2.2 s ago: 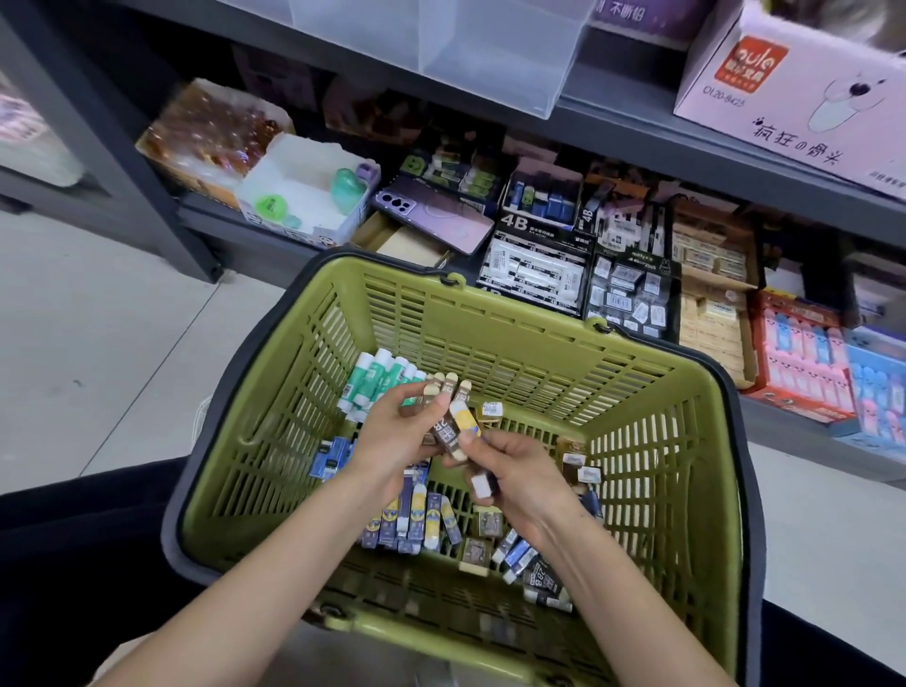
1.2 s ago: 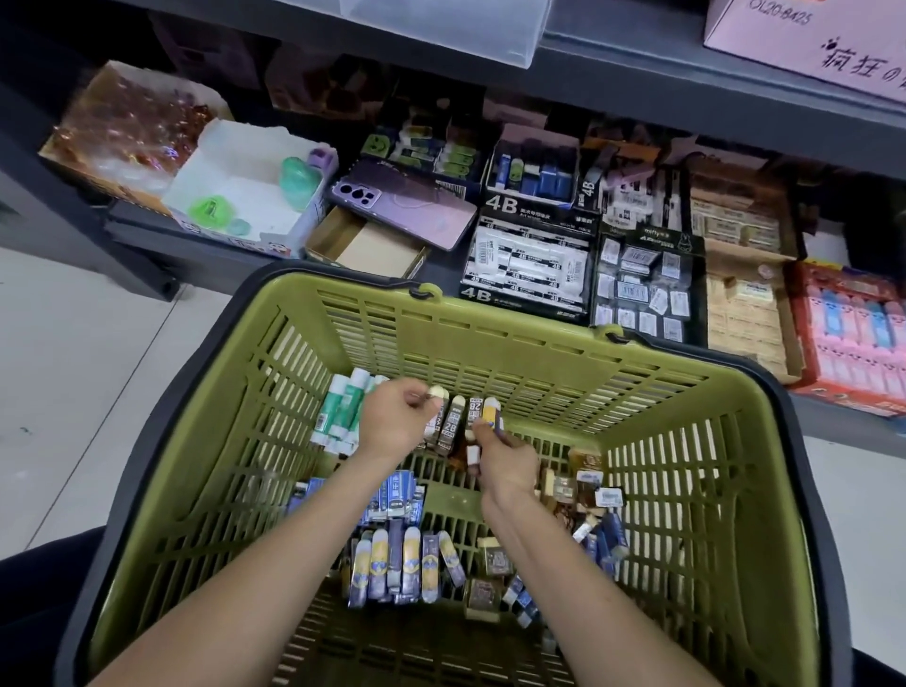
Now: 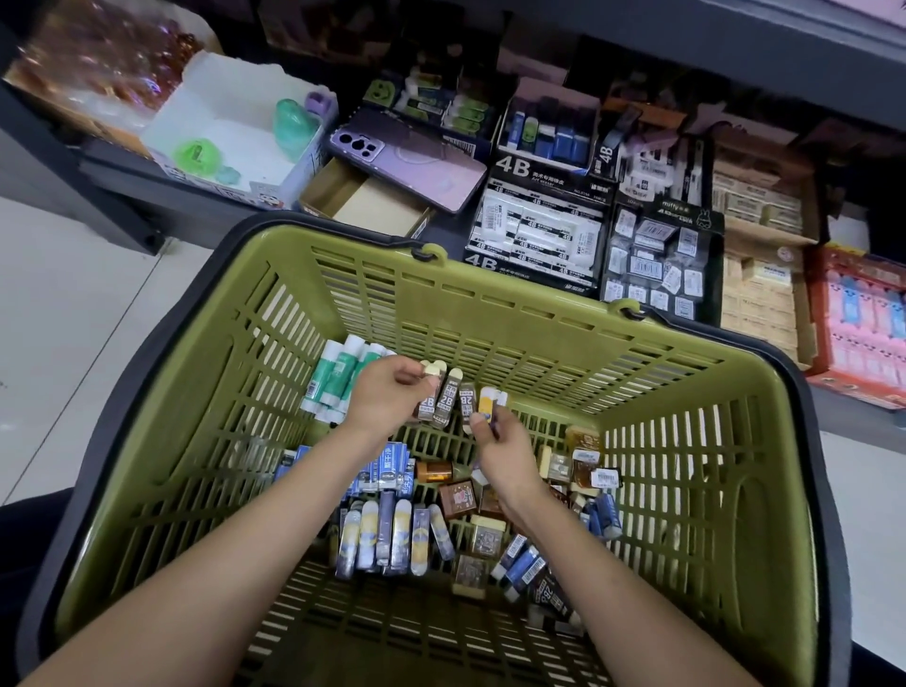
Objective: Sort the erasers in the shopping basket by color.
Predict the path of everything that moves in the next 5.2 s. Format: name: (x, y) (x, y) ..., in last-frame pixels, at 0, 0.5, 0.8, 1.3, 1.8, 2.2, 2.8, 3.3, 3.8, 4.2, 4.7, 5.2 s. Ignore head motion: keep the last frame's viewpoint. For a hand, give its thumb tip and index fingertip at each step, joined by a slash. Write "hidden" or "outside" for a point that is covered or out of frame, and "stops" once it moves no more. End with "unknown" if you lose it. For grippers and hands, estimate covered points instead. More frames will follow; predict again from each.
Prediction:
yellow and navy eraser: (487, 405) (498, 407) (488, 408) (501, 399) (497, 425) (426, 541) (406, 557) stops
small blue eraser: hidden (474, 464) (480, 460) (500, 458) (507, 482) (495, 504) (471, 547) (471, 517) (410, 467) (357, 476) (385, 474) (385, 474)
left hand: (435, 374)/(425, 370) (437, 376)/(428, 369) (436, 376)/(429, 367) (438, 379)/(440, 368) (425, 379)/(433, 362) (347, 408)/(357, 386) (389, 465)/(401, 454) (471, 484)/(477, 471) (296, 383)/(310, 365) (253, 389)/(258, 340) (345, 408)/(363, 384) (432, 419)/(445, 403)
right hand: (472, 408)/(483, 398) (482, 407)/(483, 416) (475, 407)/(474, 423) (478, 403)/(477, 415) (490, 429)/(488, 432) (428, 529)/(439, 546) (461, 490)/(445, 519) (466, 512)/(462, 489) (410, 462)/(419, 457) (371, 459)/(375, 483) (476, 495)/(483, 464) (496, 519)/(481, 463)

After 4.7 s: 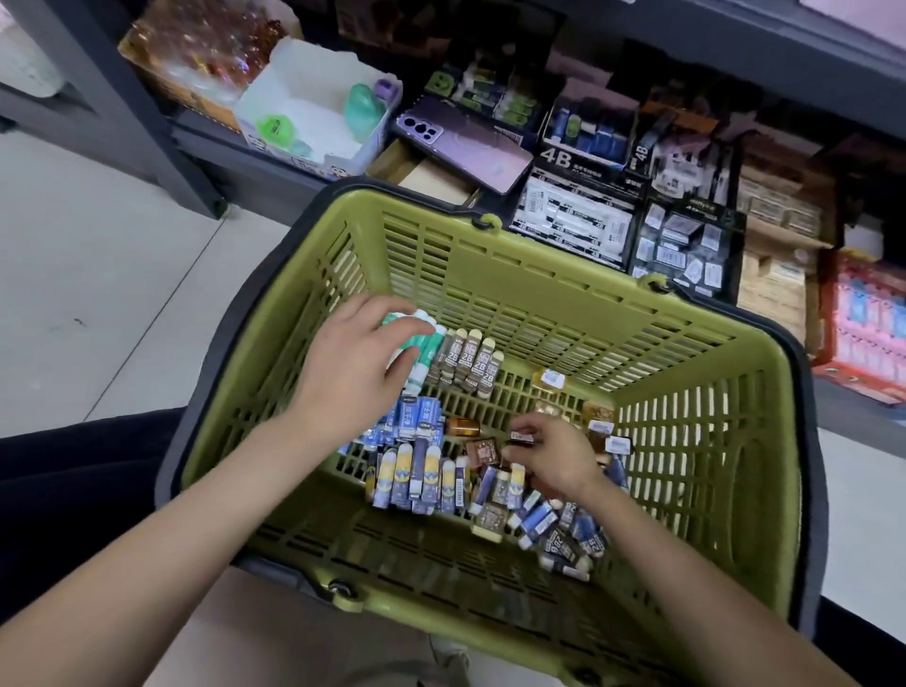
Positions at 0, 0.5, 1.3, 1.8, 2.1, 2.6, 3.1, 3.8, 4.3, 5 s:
slim navy eraser: (483, 489) (483, 489) (453, 485) stops
amber wrapped eraser: (463, 426) (463, 426) (463, 426) (463, 426) (468, 420) (476, 410) (513, 401) (570, 390) stops
amber wrapped eraser: (481, 452) (481, 452) (481, 452) (481, 452) (495, 438) (505, 421) (596, 403) (608, 413) (610, 399) (611, 410)
yellow and navy eraser: hidden hidden hidden hidden hidden hidden (534, 430) (534, 430) (533, 430) (536, 391)
bunch of blue erasers: hidden hidden hidden hidden hidden hidden (612, 482) (612, 482) (612, 482) (586, 486)
left hand: (402, 352)/(420, 332) (472, 372)/(483, 361) (424, 357)/(435, 346) (465, 389)/(473, 376) (486, 404)/(488, 386) (476, 413)/(481, 392) (515, 406)/(523, 381) (528, 403)/(533, 393) (518, 432)/(523, 415) (517, 398)/(528, 385)
right hand: (500, 451)/(507, 427) (516, 476)/(505, 427) (451, 468)/(463, 462) (485, 458)/(488, 424) (490, 447)/(504, 423) (503, 431)/(515, 415) (599, 400)/(609, 384) (610, 409)/(618, 395) (628, 424)/(621, 400) (562, 500)/(578, 459)

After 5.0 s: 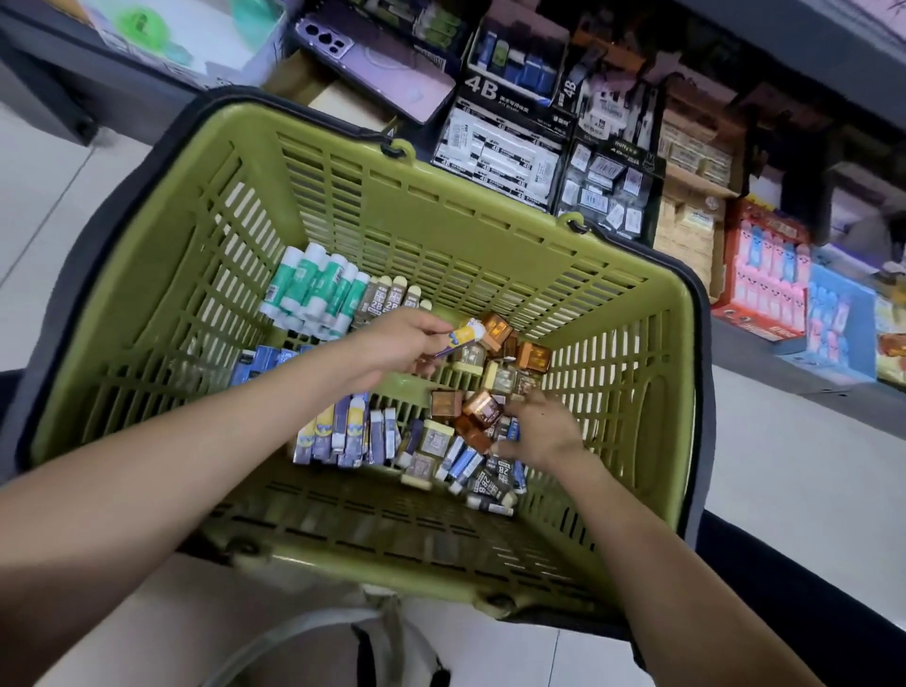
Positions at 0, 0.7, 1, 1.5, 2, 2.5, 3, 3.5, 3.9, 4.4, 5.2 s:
yellow and navy eraser: (460, 337) (427, 322) (418, 341) (392, 350) (391, 326) (293, 282) (250, 266) (291, 261) (293, 260) (280, 264) (278, 262)
bunch of blue erasers: (511, 429) (495, 425) (503, 410) (494, 403) (476, 396) (476, 378) (452, 332) (451, 313) (454, 339) (433, 359) (386, 385)
small blue eraser: hidden hidden hidden (459, 364) (433, 342) (338, 306) (302, 288) (335, 280) (336, 282) (324, 288) (321, 283)
slim brown 2B eraser: hidden hidden hidden (480, 381) (461, 360) (433, 366) (409, 322) (419, 315) stops
left hand: (442, 346)/(454, 333) (412, 340)/(423, 319) (415, 336)/(428, 325) (440, 339)/(437, 341) (420, 341)/(424, 337) (324, 302)/(327, 300) (293, 286)/(293, 280) (326, 278)/(326, 274) (327, 280)/(327, 275) (316, 285)/(315, 279) (312, 280)/(311, 272)
right hand: (489, 444)/(506, 404) (483, 439)/(491, 403) (488, 422)/(502, 385) (468, 356)/(439, 346) (459, 333)/(425, 346) (447, 343)/(447, 356) (426, 309)/(430, 323) (428, 302)/(432, 320) (449, 298)/(430, 319) (411, 363)/(408, 352) (404, 385)/(405, 359)

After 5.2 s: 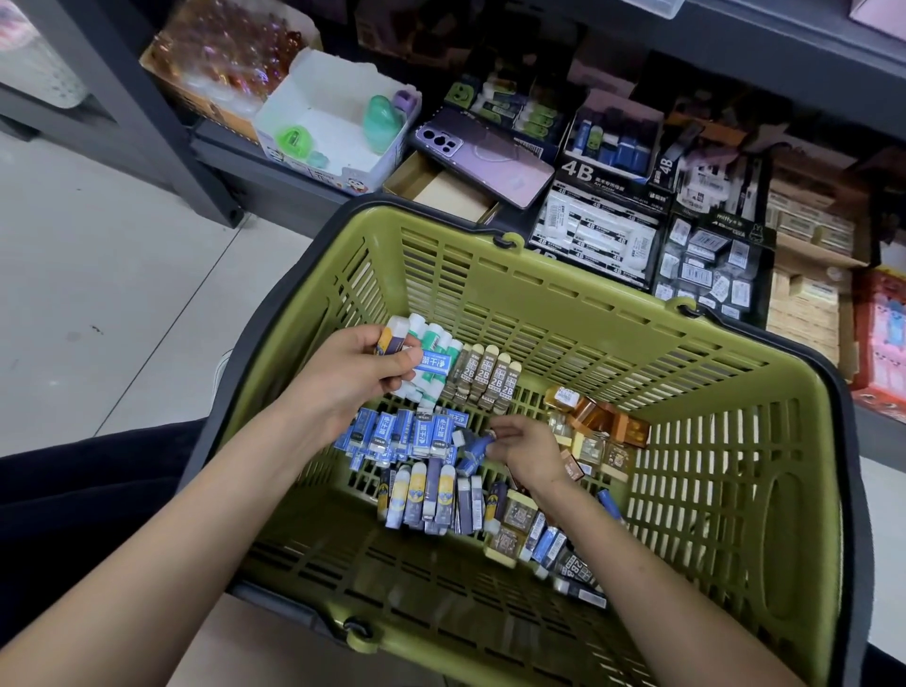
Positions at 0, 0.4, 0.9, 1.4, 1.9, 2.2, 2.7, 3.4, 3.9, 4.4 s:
yellow and navy eraser: (392, 339) (396, 340) (406, 347) (443, 377) (432, 386) (441, 393) (475, 440) (476, 501) stops
small blue eraser: (433, 363) (440, 365) (449, 375) (494, 418) (467, 456) stops
amber wrapped eraser: hidden hidden hidden hidden hidden hidden hidden (540, 489) (558, 502) (612, 433)
left hand: (420, 355)/(420, 348) (424, 356)/(426, 350) (434, 367)/(434, 358) (465, 396)/(462, 397) (440, 380)/(440, 371) (449, 390)/(445, 379) (470, 437)/(473, 411) (408, 429)/(421, 398) (495, 430)/(507, 409) (509, 418)/(518, 401)
right hand: (490, 453)/(491, 424) (502, 452)/(505, 431) (501, 451)/(499, 423) (491, 413)/(487, 407) (468, 450)/(474, 447) (473, 444)/(487, 429) (482, 437)/(482, 439) (532, 482)/(529, 476) (559, 522)/(535, 489) (610, 452)/(612, 427)

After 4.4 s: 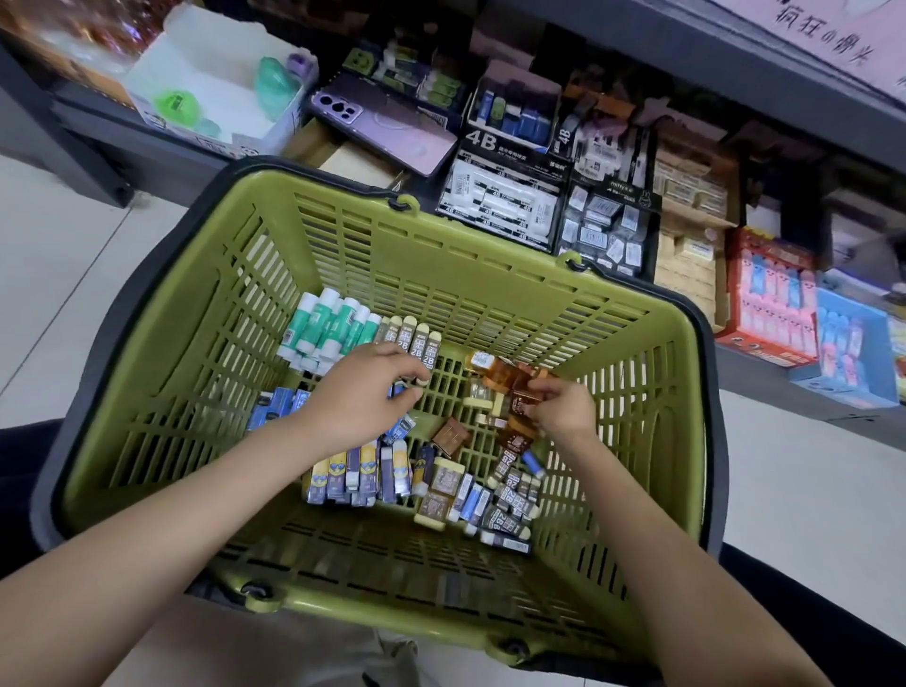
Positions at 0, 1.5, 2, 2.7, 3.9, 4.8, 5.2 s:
amber wrapped eraser: (529, 392) (533, 372) stops
amber wrapped eraser: (450, 436) (458, 433) (476, 388) (490, 379) (471, 385) stops
slim brown 2B eraser: hidden (496, 424) (492, 424) (496, 414) (401, 360) stops
wide yellow eraser in brown sleeve: (446, 477) (446, 477) (446, 477) (446, 477) (446, 477) (456, 461) (498, 415)
left hand: (422, 381)/(432, 365) (469, 438)/(463, 414) (475, 380)/(462, 374) (503, 379)/(501, 386) (402, 325)/(421, 341) stops
right hand: (527, 409)/(529, 387) (500, 431)/(501, 413) (492, 427)/(489, 409) (491, 407)/(497, 409) (470, 478)/(495, 457) (442, 478)/(452, 455) (498, 427)/(503, 426)

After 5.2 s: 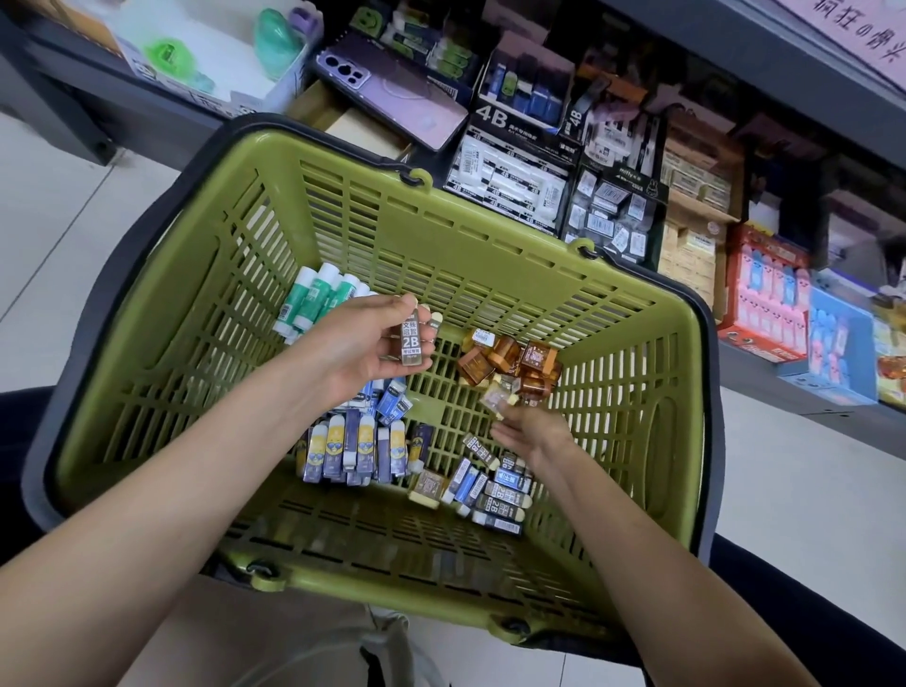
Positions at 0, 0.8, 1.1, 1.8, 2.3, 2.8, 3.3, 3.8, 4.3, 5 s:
slim brown 2B eraser: (411, 339) (411, 341) (413, 343) (413, 349) (415, 348) (361, 317) (357, 315) (412, 375) (405, 368) (395, 375)
wide yellow eraser in brown sleeve: (498, 399) (499, 379) (499, 379) (499, 379) (499, 379) (499, 379) (499, 379) (499, 379) (499, 379) hidden
wide yellow eraser in brown sleeve: (428, 489) (428, 489) (441, 484) (482, 416) (479, 411) (479, 411) (479, 411) (479, 411) (479, 411) hidden
slim dark 2B eraser: hidden hidden hidden hidden hidden hidden hidden (502, 491) (497, 486) (492, 441)
left hand: (414, 304)/(432, 319) (416, 307)/(433, 323) (419, 309)/(434, 325) (422, 318)/(435, 331) (429, 338)/(425, 327) (375, 299)/(372, 287) (370, 302)/(367, 287) (430, 368)/(430, 341) (422, 361)/(422, 337) (416, 365)/(422, 352)
right hand: (495, 411)/(500, 410) (415, 486)/(426, 459) (435, 483)/(443, 472) (467, 442)/(482, 445) (479, 447)/(485, 425) (450, 386)/(449, 394) (432, 334)/(443, 327) (495, 493)/(497, 436) (487, 486)/(483, 453) (485, 405)/(480, 401)

